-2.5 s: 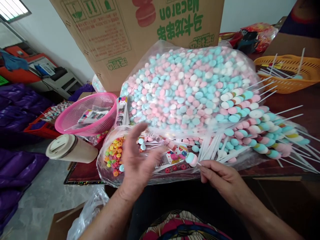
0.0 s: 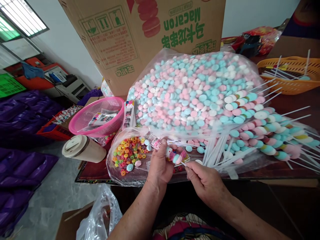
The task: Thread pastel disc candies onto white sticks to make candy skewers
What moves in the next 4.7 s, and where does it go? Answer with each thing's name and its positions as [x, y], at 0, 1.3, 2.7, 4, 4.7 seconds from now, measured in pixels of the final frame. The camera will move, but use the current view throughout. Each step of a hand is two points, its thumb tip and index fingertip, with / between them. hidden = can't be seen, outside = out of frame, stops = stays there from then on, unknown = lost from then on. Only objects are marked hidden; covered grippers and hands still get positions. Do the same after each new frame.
pastel candy skewer with pink, blue and white discs: [173, 155] [183, 167] [187, 162] [190, 173] [185, 174]
clear printed candy wrapper: [164, 148] [178, 165] [181, 161] [183, 172] [183, 174]
left hand: [169, 139]/[170, 139] [184, 167]/[181, 163] [183, 166]/[184, 158] [191, 189]/[186, 171] [189, 200]/[194, 177]
right hand: [188, 169]/[185, 175] [208, 173]/[202, 177] [207, 168]/[204, 163] [220, 176]/[214, 181] [212, 168]/[215, 178]

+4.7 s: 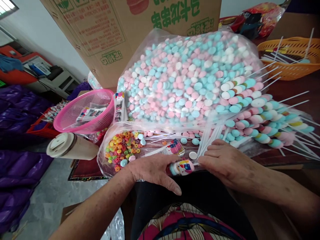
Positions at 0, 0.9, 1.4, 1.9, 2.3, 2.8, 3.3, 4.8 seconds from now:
pastel candy skewer with pink, blue and white discs: [178, 169] [180, 169] [175, 162] [160, 182] [159, 190] [133, 180] [147, 189] [148, 198]
clear printed candy wrapper: [176, 169] [180, 169] [176, 164] [158, 188] [159, 190] [153, 191] [146, 193] [147, 203]
large clear bag of pastel disc candies: [186, 83] [186, 83] [186, 83] [186, 83] [186, 83] [186, 83] [186, 83] [178, 89]
left hand: [182, 195]/[188, 170] [181, 162]/[178, 175] [176, 161]/[178, 154] [169, 178]/[174, 182] [165, 199]/[156, 208] [136, 178]/[141, 183] [152, 173]/[154, 175] [152, 178]/[154, 181]
right hand: [205, 161]/[208, 171] [188, 162]/[196, 173] [172, 168]/[176, 169] [171, 169]/[171, 175] [165, 188]/[169, 195] [161, 154]/[162, 157] [185, 139]/[180, 139] [156, 135]/[158, 131]

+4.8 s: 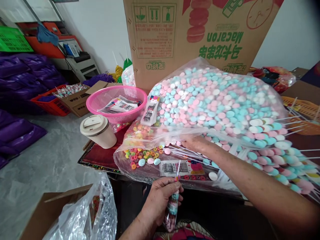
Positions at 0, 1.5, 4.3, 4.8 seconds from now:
pastel candy skewer with pink, blue and white discs: [174, 202] [174, 184] hidden [287, 195]
clear printed candy wrapper: [173, 207] [174, 189] hidden [286, 190]
large clear bag of pastel disc candies: [213, 108] [223, 105] stops
left hand: [181, 183]/[179, 187] [180, 166]/[179, 169] unknown
right hand: [179, 143]/[180, 139] [185, 170]/[183, 176] [194, 180]/[188, 187] [285, 209]/[267, 200]

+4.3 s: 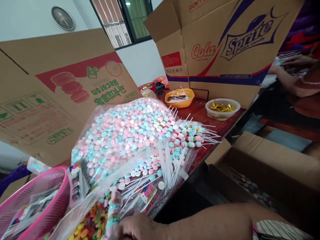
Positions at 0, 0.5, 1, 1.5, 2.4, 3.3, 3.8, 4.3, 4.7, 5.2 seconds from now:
clear candy wrapper with colorful header: [142, 200] [142, 200] [142, 200] [139, 205] [141, 188] [139, 182] [138, 181] [133, 177] [128, 180] [118, 181]
candy skewer with white and pink discs and green ring: hidden hidden hidden hidden hidden hidden hidden hidden [163, 121] [156, 132]
right hand: outside [178, 192]/[175, 191] [183, 189]/[181, 187] [145, 189]/[141, 183] [143, 185]/[145, 186] [137, 172]/[150, 173] [139, 164]/[151, 170] [163, 111]/[166, 114] [163, 114]/[164, 112] [165, 132]/[165, 134]

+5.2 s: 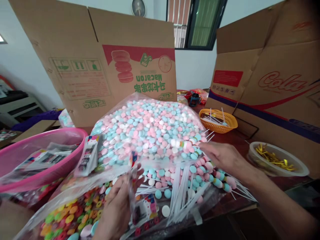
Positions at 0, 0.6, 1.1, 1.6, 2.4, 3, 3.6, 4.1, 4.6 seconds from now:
clear candy wrapper with colorful header: [133, 180] [105, 196] [112, 195] [125, 200] [136, 218] [121, 230] stops
candy skewer with white and pink discs and green ring: [186, 145] [131, 202] [131, 218] [133, 219] [167, 197] [162, 210] [139, 219] [139, 214] [133, 220]
left hand: [130, 176]/[136, 173] [112, 189]/[121, 189] [111, 198]/[120, 194] [125, 200]/[129, 202] [129, 225]/[134, 216] [95, 214]/[99, 215] [106, 208]/[110, 207] [107, 207]/[109, 209] [108, 213]/[108, 214]
right hand: [201, 151]/[197, 152] [140, 224]/[135, 231] [133, 238]/outside [134, 235]/[124, 234] [171, 209]/[174, 219] [167, 226]/[167, 228] [145, 229]/[146, 233] [146, 227]/[147, 233] [139, 229]/[140, 236]

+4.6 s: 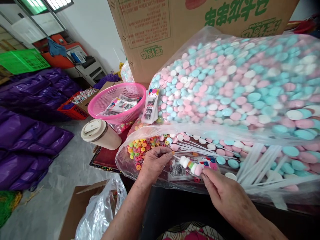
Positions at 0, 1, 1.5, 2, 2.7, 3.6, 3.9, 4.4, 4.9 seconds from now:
candy skewer with white and pink discs and green ring: [192, 166] [196, 163] [192, 167] [191, 166] [198, 161] [194, 166] [193, 165] [197, 163] [198, 164]
orange ring candy: [173, 155] [186, 155] [181, 160] [180, 158] [188, 153] [184, 158] [184, 158] [187, 156] [188, 156]
yellow ring candy: hidden hidden [174, 150] [173, 151] [186, 151] [181, 156] [182, 156] [185, 154] [186, 154]
pink disc candy: hidden hidden hidden hidden [173, 135] [179, 153] [181, 153] [183, 152] [184, 152]
blue disc candy: hidden hidden hidden hidden hidden hidden hidden [170, 139] [181, 149]
left hand: [175, 153]/[172, 154] [170, 144]/[170, 147] [177, 153]/[174, 151] [174, 151]/[173, 149] [177, 149]/[177, 143] [182, 152]/[184, 152] [182, 156]/[187, 154] [174, 143]/[173, 142] [182, 154]/[183, 147]
right hand: [205, 176]/[202, 180] [208, 174]/[204, 180] [206, 180]/[202, 182] [206, 178]/[201, 181] [206, 173]/[204, 179] [209, 180]/[207, 182] [208, 177]/[204, 179] [211, 176]/[209, 184] [215, 180]/[209, 183]

